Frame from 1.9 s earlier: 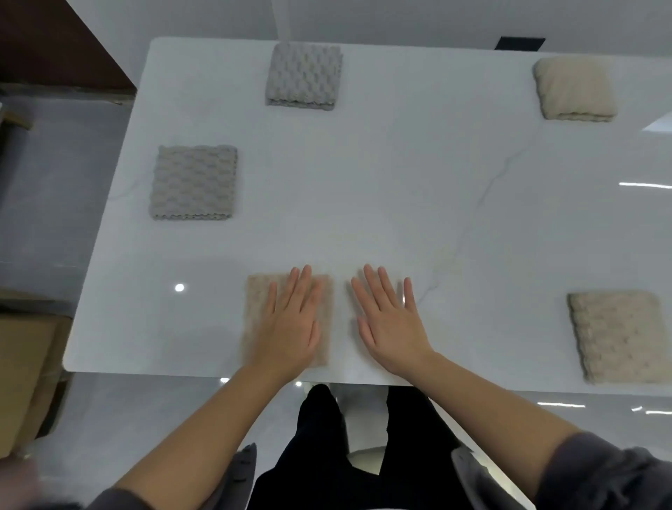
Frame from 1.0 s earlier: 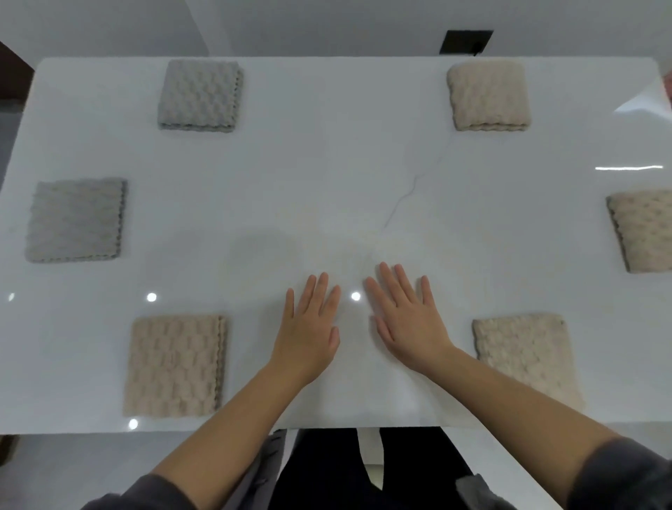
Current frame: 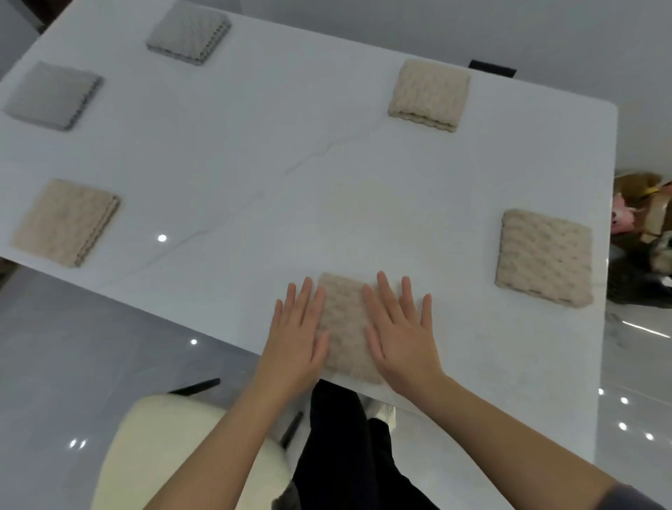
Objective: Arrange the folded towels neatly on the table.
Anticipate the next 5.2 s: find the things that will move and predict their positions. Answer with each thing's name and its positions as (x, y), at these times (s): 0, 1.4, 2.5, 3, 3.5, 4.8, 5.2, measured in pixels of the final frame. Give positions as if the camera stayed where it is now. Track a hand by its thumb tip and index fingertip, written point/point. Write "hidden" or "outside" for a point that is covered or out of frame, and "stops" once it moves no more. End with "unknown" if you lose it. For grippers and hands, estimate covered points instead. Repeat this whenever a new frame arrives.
folded beige towel: (355, 328) (350, 323) (344, 316) (352, 321) (356, 322) (370, 312) (370, 312)
left hand: (325, 328)/(320, 285) (331, 322)/(336, 282) (345, 361)/(380, 348) (338, 321)/(343, 284) (348, 329)/(344, 283) (544, 267)/(507, 247) (544, 267)/(504, 253)
right hand: (370, 324)/(370, 287) (368, 316)/(376, 279) (345, 290)/(331, 259) (347, 322)/(360, 287) (367, 321)/(375, 282) (569, 241)/(533, 219) (559, 240)/(523, 220)

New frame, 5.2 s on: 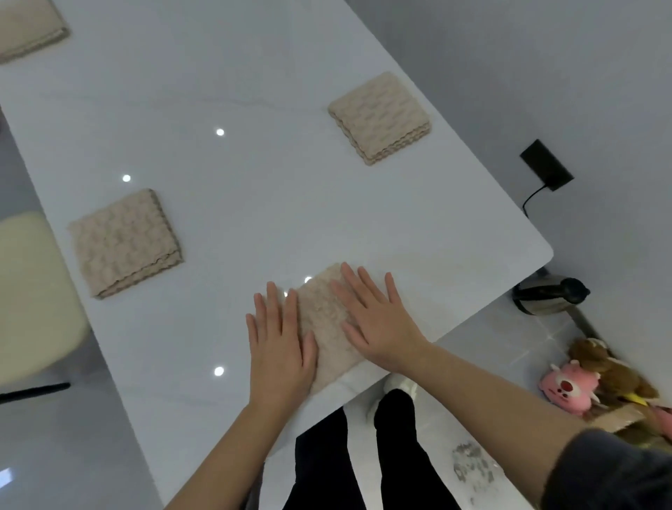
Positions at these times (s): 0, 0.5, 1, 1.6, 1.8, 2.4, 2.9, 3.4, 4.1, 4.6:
left hand: (305, 329)/(288, 291) (309, 334)/(284, 301) (321, 328)/(298, 295) (305, 300)/(294, 262) (326, 287)/(342, 255) (338, 294)/(356, 268) (311, 314)/(301, 275) (336, 334)/(315, 297) (426, 281)/(408, 245) (506, 224)/(478, 191)
right hand: (343, 319)/(334, 278) (340, 319)/(334, 278) (343, 315)/(337, 277) (359, 350)/(334, 317) (353, 373)/(319, 370) (343, 354)/(314, 369) (359, 332)/(333, 311) (345, 326)/(337, 288) (452, 258)/(433, 225) (521, 205)/(496, 174)

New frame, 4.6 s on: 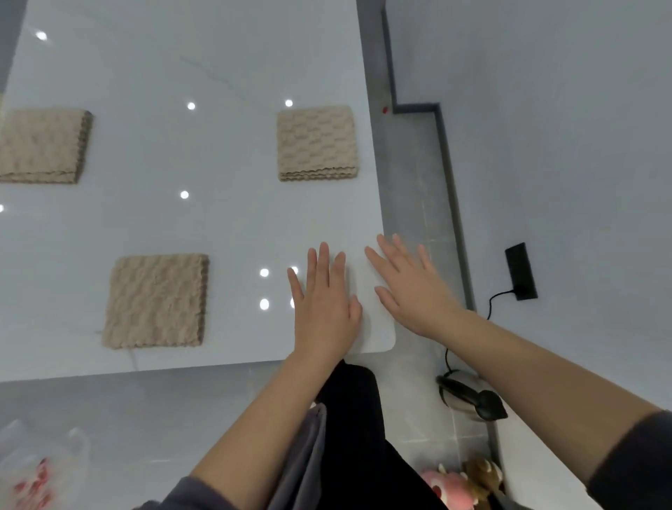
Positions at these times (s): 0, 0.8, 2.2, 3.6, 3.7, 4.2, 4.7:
folded beige towel: (317, 143) (317, 143) (312, 154) (318, 149) (318, 156) (317, 156) (318, 171)
left hand: (346, 291)/(336, 247) (369, 217)/(351, 185) (330, 146)/(295, 150) (312, 123)/(280, 107) (318, 134)/(286, 125) (324, 126)/(284, 118) (348, 32)/(315, 33)
right hand: (377, 282)/(371, 242) (388, 180)/(371, 156) (315, 130)/(285, 127) (323, 114)/(301, 96) (320, 126)/(295, 112) (324, 117)/(300, 106) (348, 11)/(323, 12)

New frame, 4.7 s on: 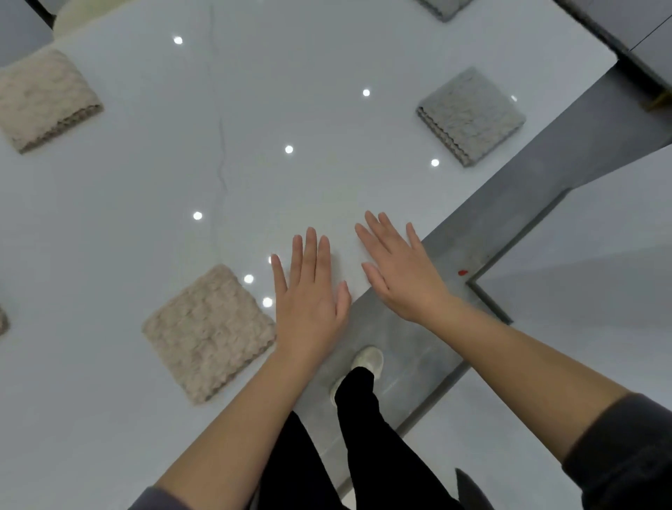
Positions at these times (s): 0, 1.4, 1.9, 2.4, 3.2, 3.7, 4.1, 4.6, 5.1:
folded gray towel: (470, 117) (463, 115) (461, 126) (454, 134) (457, 135) (468, 117) (459, 132) (463, 126) (463, 126)
left hand: (338, 281)/(319, 242) (472, 128)/(443, 104) (464, 125)/(431, 107) (455, 136)/(428, 115) (464, 108)/(474, 90) (467, 102)/(454, 70) (465, 136)/(442, 110) (477, 94)/(461, 67) (520, 68)/(486, 39)
right hand: (367, 259)/(361, 224) (485, 98)/(462, 79) (479, 112)/(457, 90) (467, 122)/(449, 101) (464, 135)/(482, 121) (484, 116)/(485, 88) (468, 130)/(457, 103) (493, 80)/(474, 63) (528, 35)/(500, 28)

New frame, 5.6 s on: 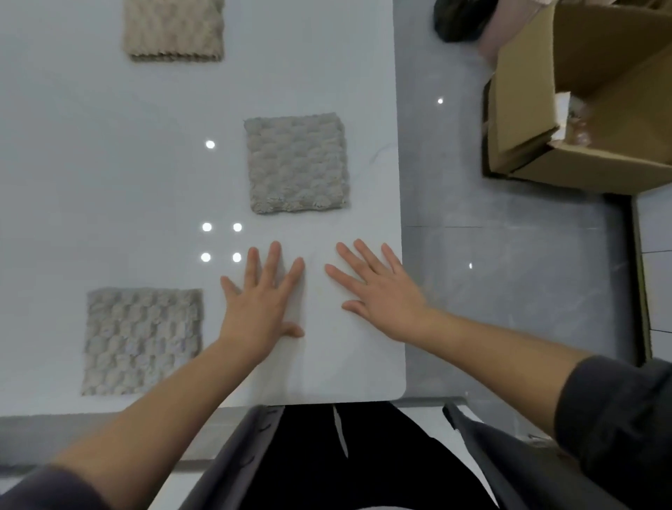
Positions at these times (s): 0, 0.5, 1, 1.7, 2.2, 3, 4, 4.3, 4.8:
left hand: (303, 327)/(297, 255) (306, 326)/(295, 253) (319, 327)/(292, 257) (329, 243)/(305, 242) (297, 182)/(253, 194) (266, 189)/(223, 189) (271, 153)/(257, 128) (255, 156)/(222, 135) (298, 174)/(252, 179)
right hand: (346, 301)/(333, 264) (349, 302)/(330, 265) (390, 282)/(351, 270) (374, 148)/(368, 165) (292, 130)/(250, 121) (311, 141)/(270, 138) (335, 181)/(333, 211) (333, 172)/(324, 199) (295, 156)/(255, 143)

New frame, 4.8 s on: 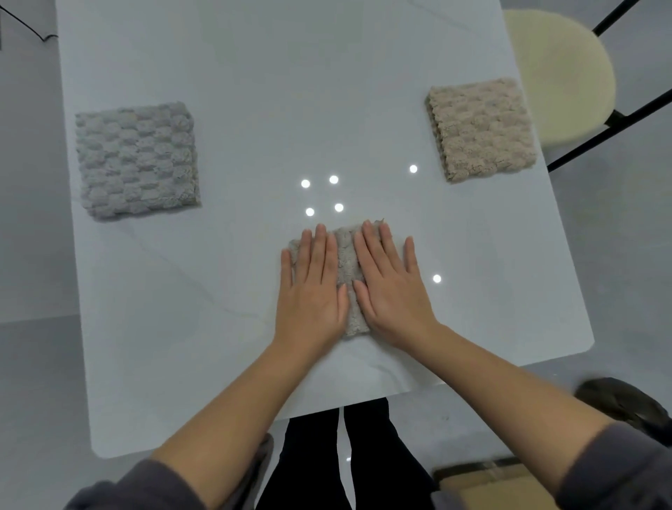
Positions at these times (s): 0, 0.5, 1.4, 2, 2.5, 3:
left hand: (340, 281)/(325, 235) (338, 287)/(326, 244) (487, 297)/(445, 266) (480, 298)/(437, 255) (505, 241)/(446, 230) (507, 188)/(435, 201)
right hand: (359, 276)/(364, 230) (352, 288)/(348, 249) (508, 274)/(480, 246) (513, 233)/(480, 221) (493, 171)/(451, 159) (488, 156)/(434, 157)

